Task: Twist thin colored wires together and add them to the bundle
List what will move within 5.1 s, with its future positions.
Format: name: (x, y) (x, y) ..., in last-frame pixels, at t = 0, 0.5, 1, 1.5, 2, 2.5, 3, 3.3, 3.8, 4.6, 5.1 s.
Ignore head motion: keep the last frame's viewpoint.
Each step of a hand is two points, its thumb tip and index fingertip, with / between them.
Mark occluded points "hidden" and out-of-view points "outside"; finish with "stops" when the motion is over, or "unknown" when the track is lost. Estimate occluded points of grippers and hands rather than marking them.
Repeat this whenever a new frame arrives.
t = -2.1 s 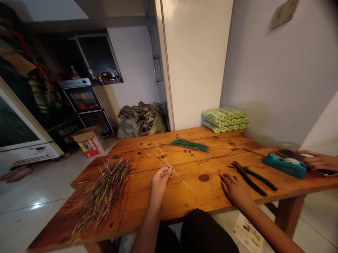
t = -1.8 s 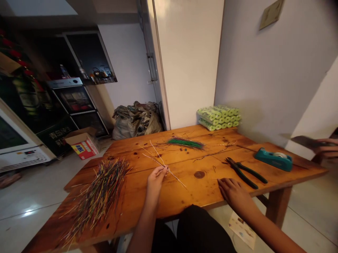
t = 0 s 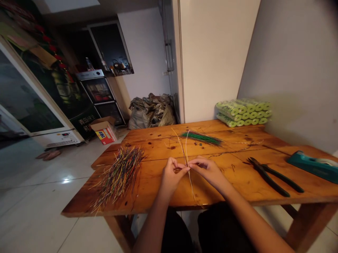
bunch of thin pale wires: (187, 165) (191, 170) (191, 172) (186, 170) (186, 167) (186, 167) (183, 164) (183, 164) (183, 166) (183, 163) (181, 162)
left hand: (189, 168)/(176, 166) (192, 171)/(182, 165) (190, 172)/(190, 169) (187, 167)/(185, 168) (186, 167)/(187, 167) (185, 166)/(185, 168) (181, 163)/(181, 166) (183, 163)/(184, 167) (182, 165)/(183, 167) (182, 163)/(182, 166) (180, 161)/(181, 162)
right hand: (190, 164)/(187, 165) (190, 169)/(190, 172) (191, 174)/(191, 176) (187, 170)/(187, 174) (188, 169)/(187, 171) (191, 168)/(188, 169) (187, 164)/(184, 170) (190, 165)/(187, 168) (187, 168)/(187, 171) (187, 166)/(186, 160) (184, 167)/(185, 169)

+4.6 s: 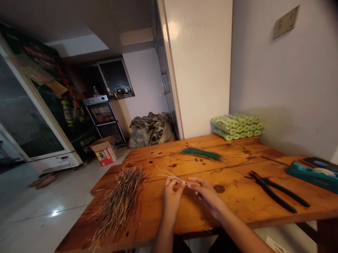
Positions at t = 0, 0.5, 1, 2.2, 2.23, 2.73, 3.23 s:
right hand: (189, 184)/(187, 178) (186, 186)/(187, 188) (189, 181)/(186, 184) (192, 183)/(192, 185) (192, 182)/(192, 185) (193, 183)/(194, 187) (191, 185)/(193, 183)

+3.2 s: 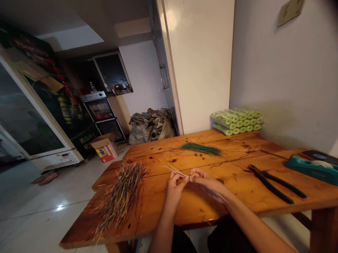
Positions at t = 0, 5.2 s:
left hand: (187, 178)/(188, 180) (217, 249)/outside
right hand: (191, 180)/(193, 178) (251, 222)/(246, 236)

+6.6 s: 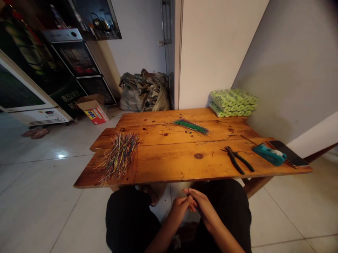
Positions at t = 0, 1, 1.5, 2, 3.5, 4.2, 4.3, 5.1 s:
thin brown wire strands: (189, 195) (193, 177) (192, 177) (185, 172) (144, 184) hidden hidden (163, 157)
left hand: (191, 193)/(198, 206) (188, 169)/(189, 169) (186, 171)/(186, 173) (173, 162)/(173, 162) (144, 185)/(144, 184) unknown
right hand: (189, 189)/(184, 191) (200, 181)/(195, 180) (198, 183)/(192, 182) (200, 186)/(194, 186) (189, 138)/(189, 139) (190, 129)/(191, 131) (191, 128)/(191, 130) (176, 150)/(175, 151)

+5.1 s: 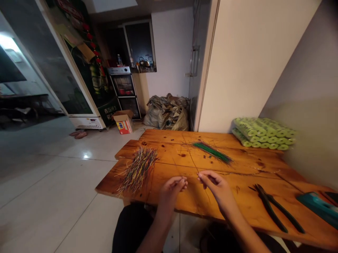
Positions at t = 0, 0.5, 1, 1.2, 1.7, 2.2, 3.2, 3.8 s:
thin brown wire strands: (185, 180) (192, 183) (194, 186) (194, 187) (197, 193) (200, 206) (188, 207) (195, 214)
left hand: (185, 180)/(186, 179) (191, 182)/(191, 181) (194, 184)/(193, 183) (194, 185)/(193, 185) (196, 190)/(196, 190) (200, 209)/(201, 209) (188, 204)/(190, 205) (194, 210)/(195, 212)
right hand: (199, 176)/(197, 176) (200, 187)/(199, 189) (199, 191)/(198, 192) (199, 192)/(197, 193) (199, 195)/(198, 200) (201, 211)/(199, 215) (222, 199)/(222, 204) (206, 223)/(208, 228)

